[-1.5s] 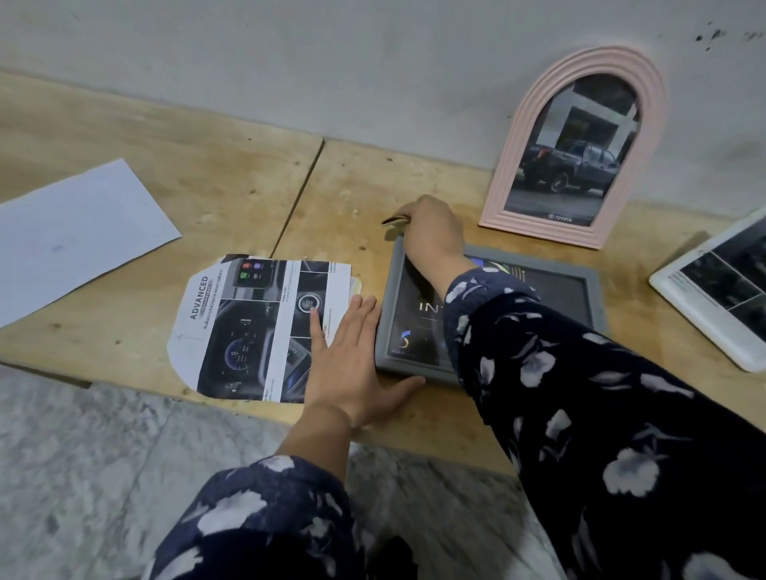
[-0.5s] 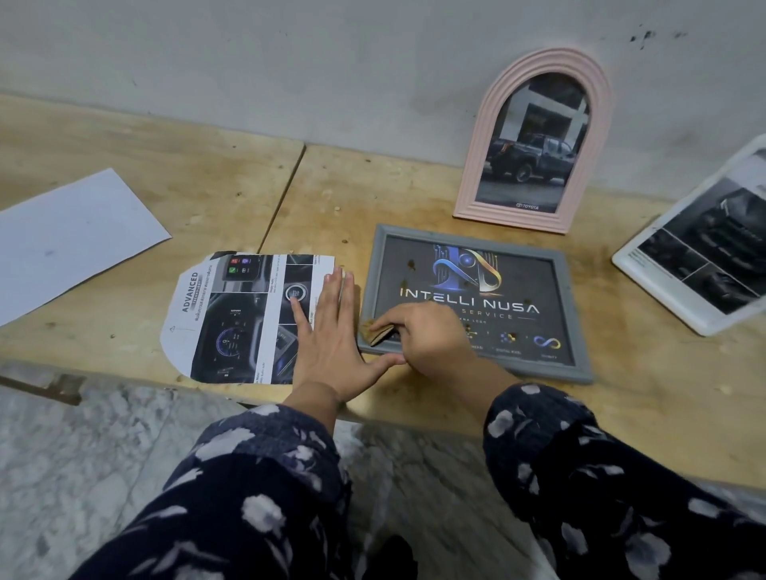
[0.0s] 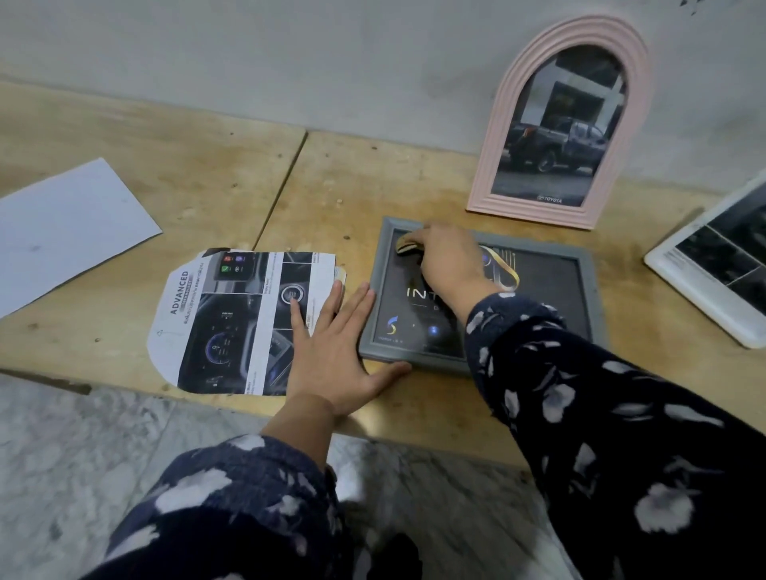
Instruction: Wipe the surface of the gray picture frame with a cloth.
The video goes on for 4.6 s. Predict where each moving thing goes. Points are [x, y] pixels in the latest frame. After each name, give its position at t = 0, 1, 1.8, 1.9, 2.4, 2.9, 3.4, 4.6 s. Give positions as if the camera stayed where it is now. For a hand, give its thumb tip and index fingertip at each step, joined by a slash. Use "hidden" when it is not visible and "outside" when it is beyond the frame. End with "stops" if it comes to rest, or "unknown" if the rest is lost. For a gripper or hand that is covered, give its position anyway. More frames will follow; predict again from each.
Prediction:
gray picture frame: [482, 299] [484, 301] [489, 304] [489, 305] [495, 307] [482, 303] [486, 299] [490, 302]
tan cloth: [408, 244] [435, 238] [412, 332] [418, 336] [424, 333] [477, 240] [459, 313] [502, 338]
left hand: [411, 356]/[373, 283] [414, 357]/[373, 285] [411, 357]/[373, 286] [411, 360]/[372, 290] [424, 360]/[365, 284] [478, 370]/[423, 288] [475, 363]/[423, 289] [480, 365]/[429, 291]
right hand: [435, 248]/[404, 237] [453, 244]/[429, 235] [433, 330]/[405, 324] [450, 337]/[405, 324] [456, 328]/[412, 318] [484, 246]/[476, 235] [489, 320]/[451, 302] [530, 343]/[494, 331]

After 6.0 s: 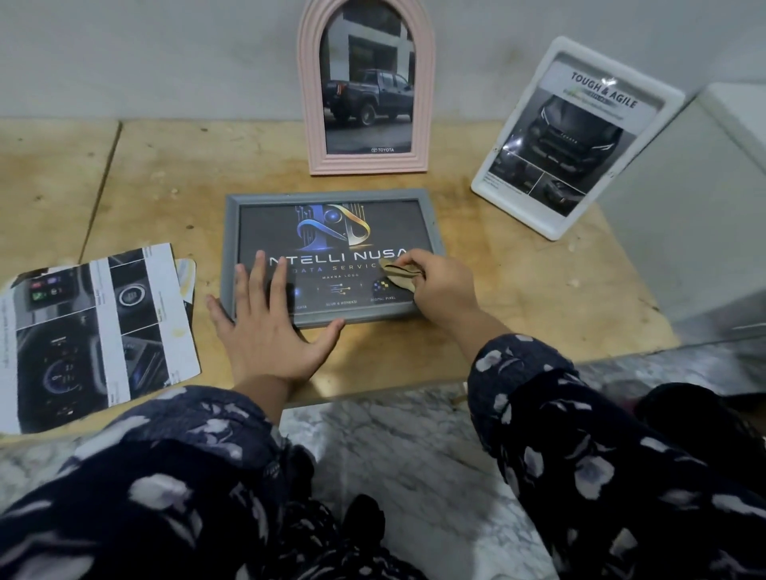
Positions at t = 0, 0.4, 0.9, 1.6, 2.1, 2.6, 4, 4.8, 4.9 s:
gray picture frame: [334, 255] [331, 259] [330, 257] [303, 260] [340, 252] [345, 257] [372, 262] stops
tan cloth: [401, 275] [420, 266] [312, 180] hidden hidden hidden [435, 186] hidden hidden
left hand: [339, 316]/[279, 259] [329, 310]/[269, 255] [246, 227]/[225, 210] [233, 219]/[221, 211] [231, 219]/[222, 215] [235, 227]/[225, 216] [384, 192]/[379, 185] stops
right hand: [423, 281]/[397, 266] [427, 267]/[423, 230] [331, 182]/[297, 168] [236, 186]/[232, 195] [299, 188]/[290, 199] [356, 184]/[352, 195] [422, 188]/[420, 186] [428, 202]/[431, 212] [432, 208]/[432, 219]

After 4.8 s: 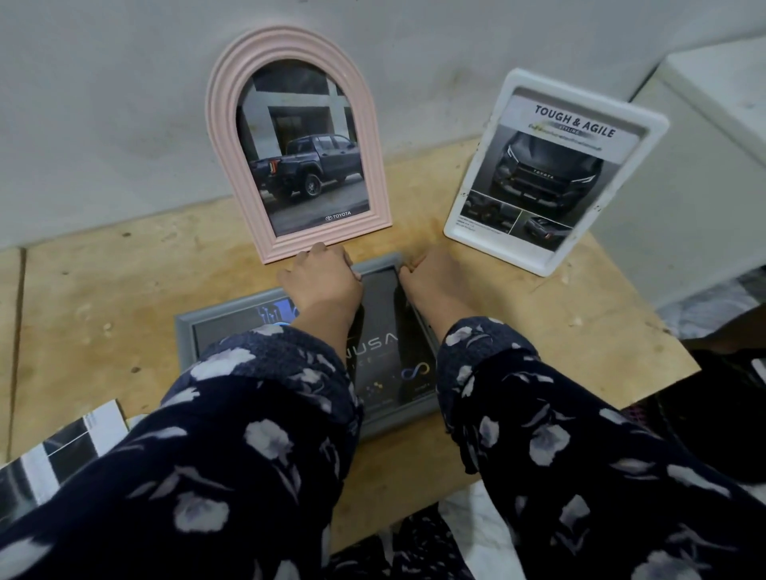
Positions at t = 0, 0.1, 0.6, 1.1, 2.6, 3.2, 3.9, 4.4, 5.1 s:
gray picture frame: [361, 349] [359, 352] [366, 346] [299, 352] [323, 393] [314, 405] [305, 393] [307, 386] [310, 387]
tan cloth: hidden hidden hidden hidden [520, 449] [284, 465] [211, 495] [226, 486] hidden
left hand: [350, 266]/[344, 259] [349, 267]/[345, 259] [350, 268]/[346, 260] [377, 289]/[361, 258] [432, 414]/[383, 355] [214, 520]/[162, 485] [158, 467]/[179, 450] [177, 461]/[187, 449] [172, 470]/[185, 457]
right hand: [401, 264]/[406, 275] [406, 271]/[410, 285] [422, 299]/[425, 310] [437, 334]/[443, 345] [473, 411]/[500, 421] [276, 464]/[277, 458] [211, 491]/[209, 477] [228, 482]/[223, 471] [355, 435]/[346, 434]

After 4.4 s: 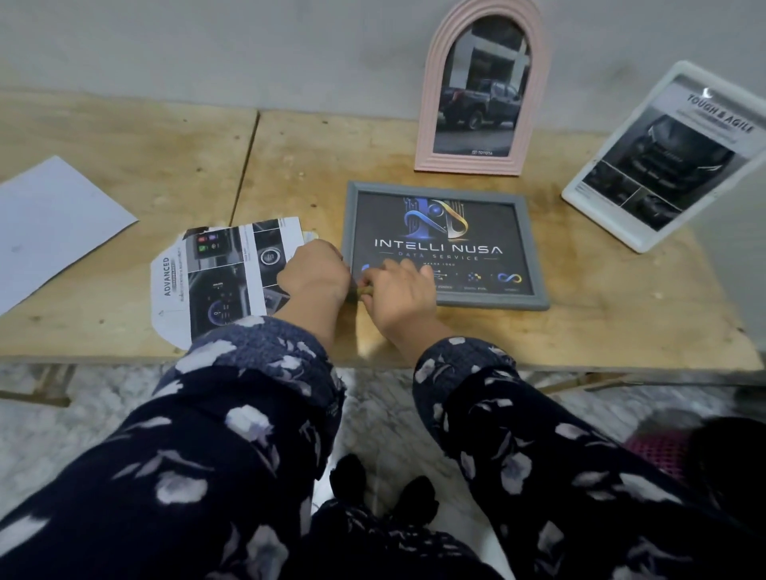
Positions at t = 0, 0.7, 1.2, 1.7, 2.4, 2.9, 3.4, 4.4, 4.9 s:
gray picture frame: [442, 244] [444, 244] [454, 246] [454, 248] [453, 246] [449, 246] [409, 226] [87, 141] [245, 84]
tan cloth: [364, 289] hidden hidden [464, 295] [516, 303] [550, 309] [513, 280] [270, 189] [297, 195]
left hand: [336, 263]/[341, 262] [333, 267]/[337, 267] [412, 289]/[342, 263] [423, 285]/[335, 273] [424, 286]/[335, 276] [426, 293]/[346, 239] [313, 229]/[293, 241] outside [118, 104]/[124, 104]
right hand: [369, 285]/[363, 281] [460, 294]/[450, 294] [460, 292]/[452, 289] [477, 294]/[467, 289] [573, 290]/[558, 284] [566, 260]/[555, 262] [522, 233]/[514, 246] [273, 163]/[277, 178] [355, 87]/[345, 87]

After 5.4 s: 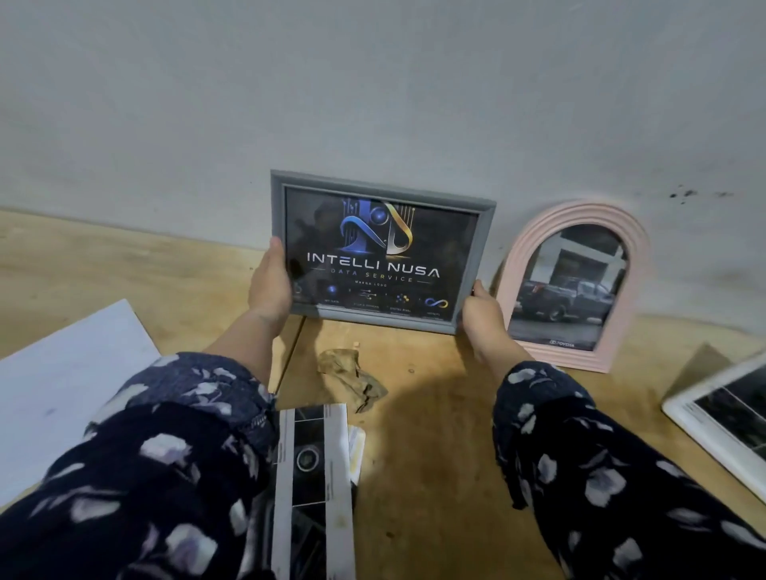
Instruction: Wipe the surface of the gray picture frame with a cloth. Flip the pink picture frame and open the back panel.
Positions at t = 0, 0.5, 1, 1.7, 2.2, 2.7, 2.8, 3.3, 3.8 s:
pink arched picture frame: [570, 287] [570, 287] [558, 288] [570, 283] [551, 368] [528, 486] [514, 497] [504, 490] [503, 486]
brown arched back panel: hidden hidden hidden hidden hidden [551, 512] [532, 514] [516, 505] [517, 500]
truck photo with white back: [569, 288] [569, 288] [558, 288] [572, 284] [546, 372] hidden hidden hidden hidden
left hand: [267, 230]/[284, 248] [334, 244]/[301, 239] [509, 261]/[473, 257] [544, 270]/[482, 272] [494, 330]/[446, 302] [454, 470]/[425, 446] [449, 483]/[418, 458] [447, 504]/[408, 460] [454, 494]/[405, 466]
right hand: [467, 308]/[474, 275] [470, 326]/[485, 290] [625, 335]/[638, 303] [669, 297]/[659, 275] [661, 411]/[623, 353] outside/[544, 535] outside/[531, 548] outside/[597, 508] outside/[600, 503]

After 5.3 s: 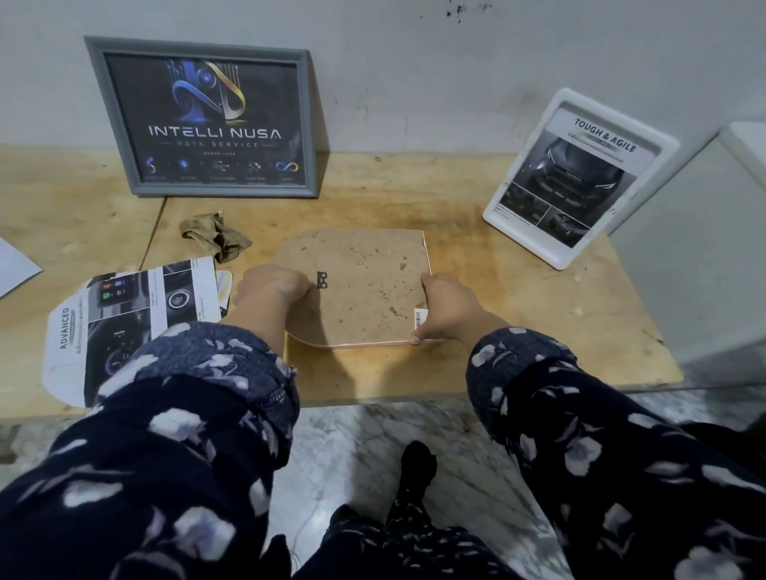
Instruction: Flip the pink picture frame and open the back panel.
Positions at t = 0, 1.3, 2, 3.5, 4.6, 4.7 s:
brown arched back panel: [353, 286] [554, 318] [570, 331] [568, 329] hidden hidden
truck photo with white back: hidden [361, 287] [361, 287] [332, 240] outside outside
left hand: [311, 279]/[280, 285] [487, 313]/[449, 288] [502, 335]/[478, 314] [264, 270]/[250, 246] outside outside
right hand: [409, 342]/[421, 294] [583, 368]/[598, 315] [611, 362]/[596, 332] [375, 299]/[385, 247] outside outside

